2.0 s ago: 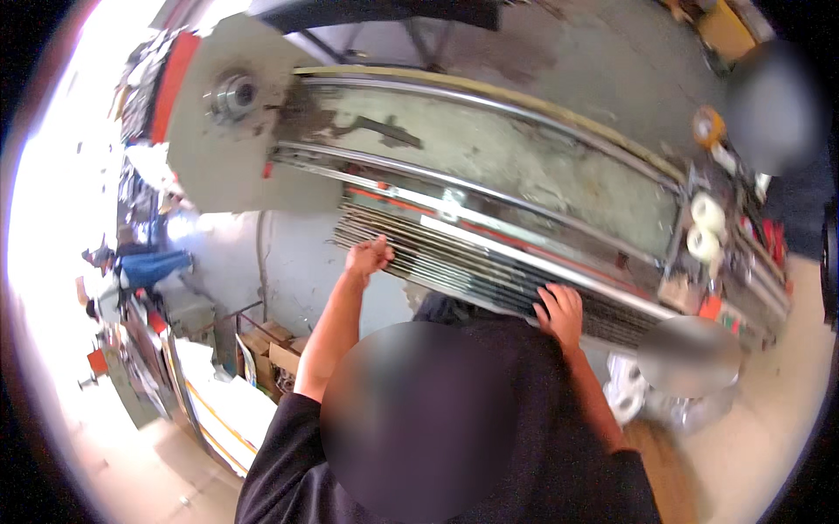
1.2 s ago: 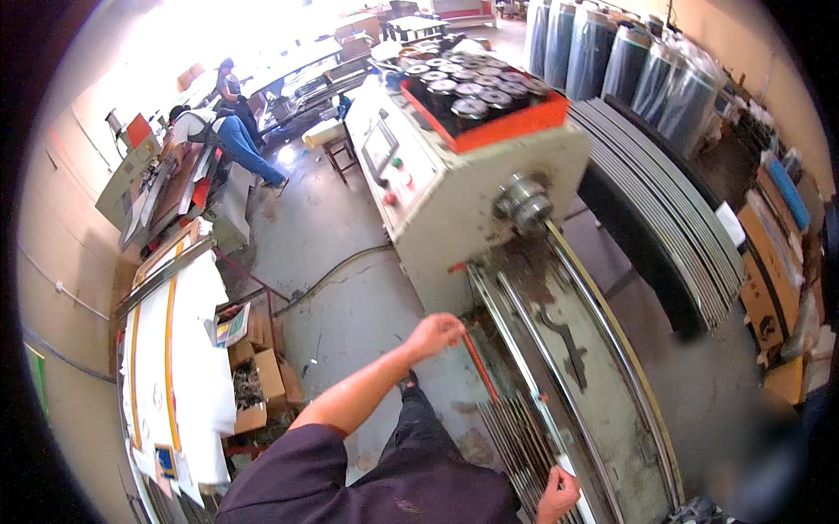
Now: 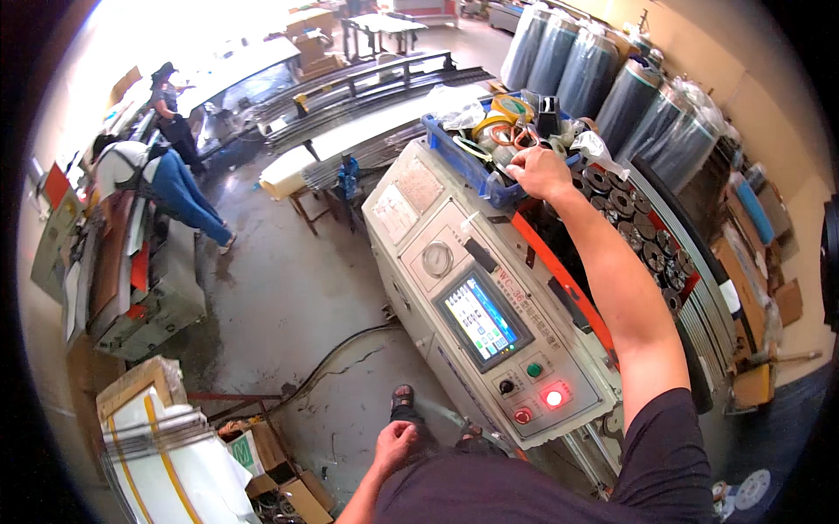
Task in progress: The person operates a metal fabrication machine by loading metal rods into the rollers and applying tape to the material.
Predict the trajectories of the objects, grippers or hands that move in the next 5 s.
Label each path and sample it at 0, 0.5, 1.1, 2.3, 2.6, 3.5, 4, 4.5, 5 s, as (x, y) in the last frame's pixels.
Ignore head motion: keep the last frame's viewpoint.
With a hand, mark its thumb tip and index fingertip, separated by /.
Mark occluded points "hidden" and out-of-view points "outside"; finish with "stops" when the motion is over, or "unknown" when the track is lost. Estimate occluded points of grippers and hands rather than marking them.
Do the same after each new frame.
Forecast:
small white tape roll: (505, 157) (520, 160) (556, 299) outside outside outside outside outside outside
left hand: (413, 427)/(414, 426) (388, 376)/(389, 377) (481, 347)/(493, 312) outside outside outside outside outside (569, 504)/(564, 506)
right hand: (512, 172)/(515, 168) (530, 162)/(530, 161) (577, 311)/(563, 313) outside outside outside outside outside outside

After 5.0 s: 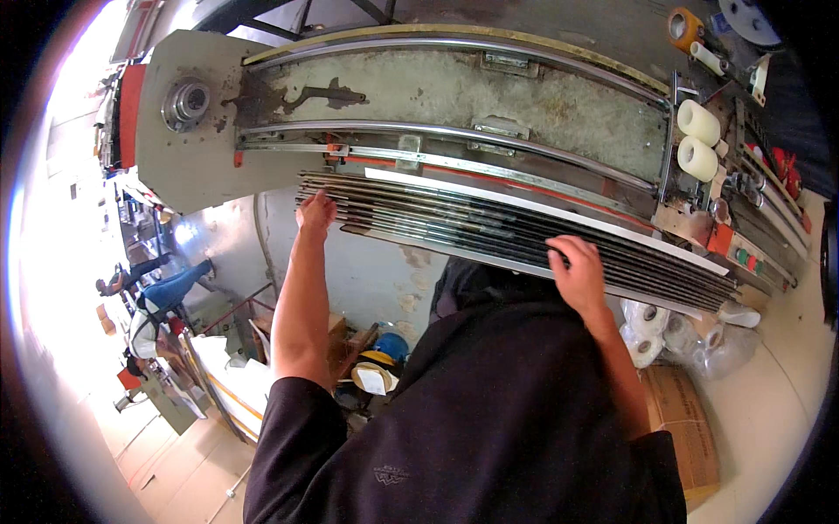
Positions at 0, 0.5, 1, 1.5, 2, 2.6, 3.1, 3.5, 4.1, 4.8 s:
long black-wrapped metal rod: hidden (493, 228) (559, 263) (715, 199) (716, 171) (726, 165) (736, 178) (729, 195) (726, 187) (725, 169)
clear tape strip: hidden hidden hidden hidden hidden hidden (658, 95) (674, 95) (704, 97) (697, 103)
left hand: (322, 192)/(323, 197) (329, 193)/(328, 203) (326, 189)/(331, 192) (465, 113)/(466, 114) (488, 78)/(487, 85) (551, 54)/(534, 39) (658, 106)/(650, 108) (638, 162)/(630, 164) (708, 142)/(689, 128) (690, 160)/(687, 139)
right hand: (555, 252)/(554, 242) (500, 247)/(503, 233) (567, 273)/(571, 258) (731, 200)/(735, 189) (725, 179)/(727, 165) (719, 170)/(723, 158) (727, 183)/(733, 167) (720, 199)/(726, 186) (722, 194)/(727, 179) (725, 176)/(727, 161)

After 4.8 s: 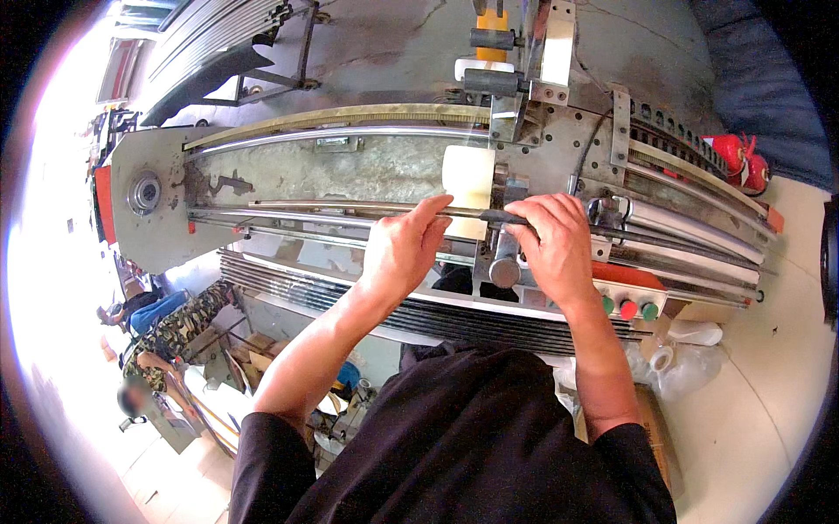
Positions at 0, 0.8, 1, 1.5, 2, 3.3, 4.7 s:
long black-wrapped metal rod: (516, 217) (526, 219) (528, 220) (540, 208) (566, 208) (540, 199) (294, 169)
clear tape strip: (468, 144) (473, 126) (475, 127) (472, 129) hidden hidden hidden
left hand: (446, 223)/(447, 197) (456, 222)/(458, 162) (443, 222)/(455, 164) (471, 245)/(474, 182) (461, 237)/(469, 182) (458, 229)/(474, 180) (218, 205)/(214, 167)
right hand: (514, 228)/(515, 208) (520, 227)/(522, 212) (521, 225)/(527, 203) (529, 214)/(538, 203) (571, 257)/(585, 228) (505, 347)/(500, 333) (273, 317)/(261, 293)

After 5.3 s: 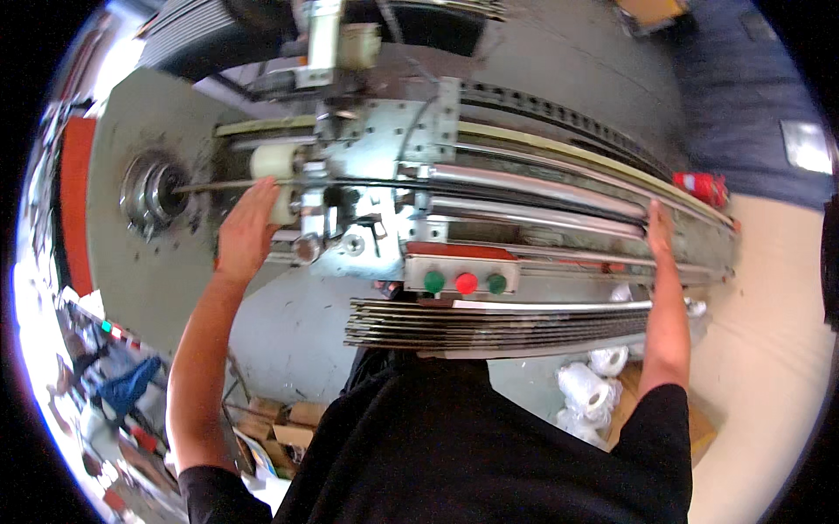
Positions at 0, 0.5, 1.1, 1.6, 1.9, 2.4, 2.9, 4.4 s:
long black-wrapped metal rod: (406, 185) (398, 181) (392, 179) (398, 172) (384, 169) (384, 169) (365, 172) (370, 167)
left hand: (268, 228)/(275, 187) (249, 205)/(245, 166) (238, 196)/(240, 173) (241, 196)/(242, 180) (258, 193)/(261, 175) (269, 195)/(274, 180) (218, 198)/(218, 179) (219, 196)/(219, 169)
right hand: (652, 202)/(653, 198) (653, 205)/(659, 196) (653, 206)/(662, 198) (644, 205)/(658, 196) (627, 204)/(644, 191) (579, 205)/(597, 181) (534, 203)/(552, 175) (357, 201)/(390, 168)

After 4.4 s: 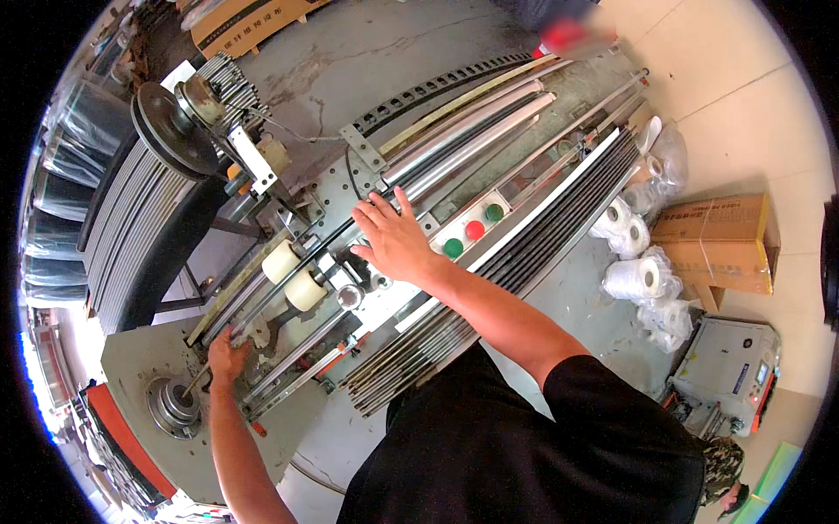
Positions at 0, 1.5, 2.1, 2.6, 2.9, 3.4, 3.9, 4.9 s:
long black-wrapped metal rod: (343, 228) (303, 260) (303, 262) (314, 254) (312, 255) (306, 265) (302, 266) (343, 229)
left hand: (249, 345)/(234, 325) (262, 330)/(246, 312) (279, 315)/(265, 292) (230, 362)/(218, 353) (265, 329)/(252, 321) (328, 269)/(321, 255) (252, 340)/(241, 327) (331, 271)/(314, 254)
right hand: (355, 247)/(358, 209) (325, 273)/(323, 234) (337, 261)/(336, 224) (346, 253)/(347, 216) (362, 238)/(361, 201) (371, 233)/(366, 198) (375, 225)/(367, 195) (364, 243)/(359, 203)

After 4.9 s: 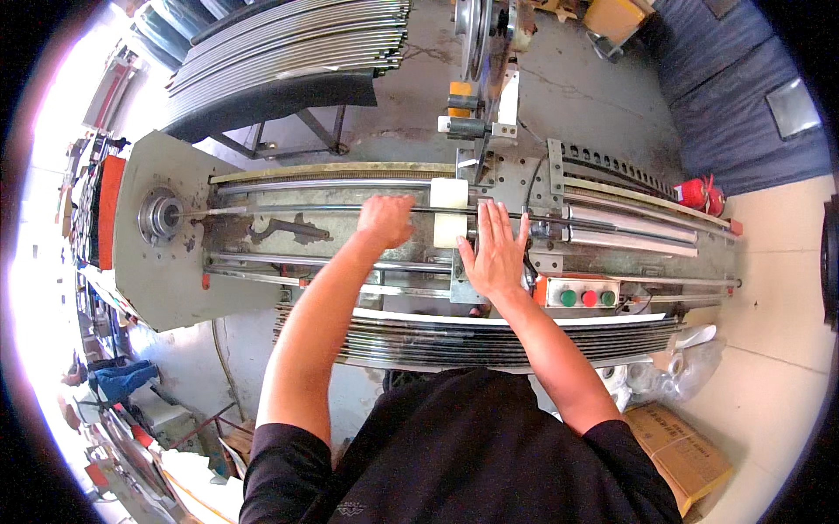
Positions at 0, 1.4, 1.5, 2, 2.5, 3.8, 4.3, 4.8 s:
long black-wrapped metal rod: (452, 210) (449, 212) (451, 210) (448, 210) (433, 212) (450, 212) (427, 210) (418, 215)
left hand: (410, 230)/(408, 205) (393, 234)/(394, 189) (413, 232)/(414, 191) (393, 232)/(397, 200) (266, 224)/(261, 212) (431, 231)/(428, 206) (352, 221)/(353, 206) (303, 221)/(298, 206)
right hand: (462, 237)/(486, 204) (476, 237)/(502, 208) (477, 236)/(501, 207) (479, 237)/(502, 209) (479, 238)/(500, 208) (478, 237)/(499, 209) (483, 238)/(504, 209) (482, 167)/(484, 167)

